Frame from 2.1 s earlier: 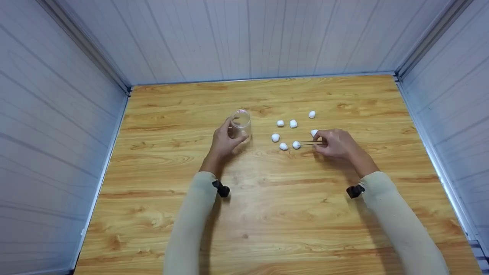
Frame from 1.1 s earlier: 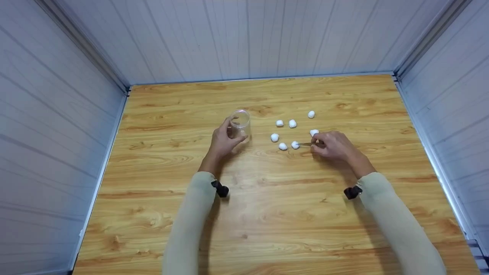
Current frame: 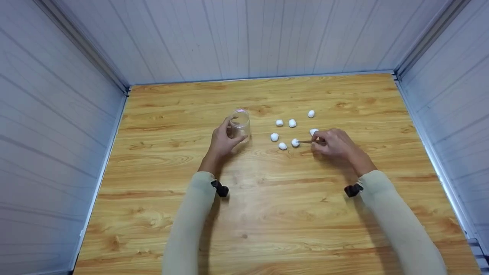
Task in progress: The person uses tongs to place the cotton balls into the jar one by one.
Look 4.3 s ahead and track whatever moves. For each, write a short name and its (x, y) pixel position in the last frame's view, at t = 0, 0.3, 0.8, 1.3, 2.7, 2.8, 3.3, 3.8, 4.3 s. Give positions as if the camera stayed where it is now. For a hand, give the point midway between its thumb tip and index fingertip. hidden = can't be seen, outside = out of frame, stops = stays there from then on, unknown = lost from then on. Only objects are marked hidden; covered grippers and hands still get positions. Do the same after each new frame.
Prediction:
metal tweezers: (313, 141) (313, 140) (314, 136) (315, 130) (299, 119) (297, 118) (288, 114) (277, 111) (268, 112)
white cotton ball: (295, 143) (295, 141) (296, 137) (296, 131) (281, 119) (278, 119) (269, 114) (258, 112) (250, 113)
right hand: (312, 142) (312, 140) (313, 136) (313, 131) (298, 120) (295, 118) (286, 115) (275, 111) (268, 112)

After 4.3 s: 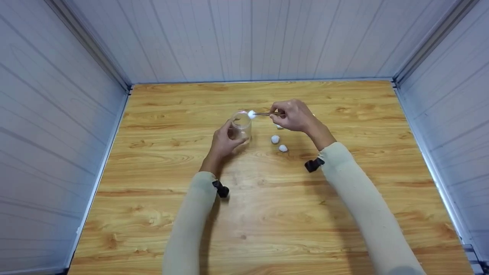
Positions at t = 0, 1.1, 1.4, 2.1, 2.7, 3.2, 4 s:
metal tweezers: (270, 114) (261, 117) (261, 117) (263, 117) (265, 115) (275, 116) (290, 117)
white cotton ball: (251, 115) (244, 118) (247, 137) stops
right hand: (269, 114) (261, 118) (261, 118) (261, 118) (264, 116) (273, 116) (288, 118)

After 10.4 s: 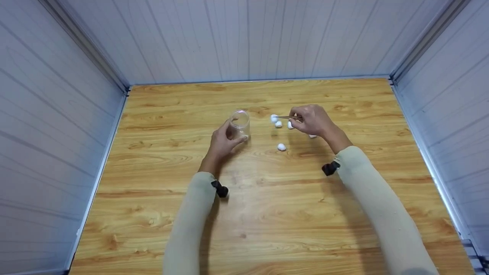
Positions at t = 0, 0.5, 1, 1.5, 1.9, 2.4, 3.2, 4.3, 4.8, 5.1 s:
metal tweezers: (290, 117) (288, 116) (282, 114) (278, 113) (273, 111) (264, 112) (258, 114) (258, 115) (261, 113) (264, 113)
white cotton ball: (274, 118) (272, 118) (266, 115) (261, 114) (257, 112) (248, 114) (242, 116) (237, 132) stops
right hand: (288, 118) (286, 117) (281, 116) (276, 114) (272, 112) (263, 113) (258, 115) (258, 116) (261, 113) (264, 114)

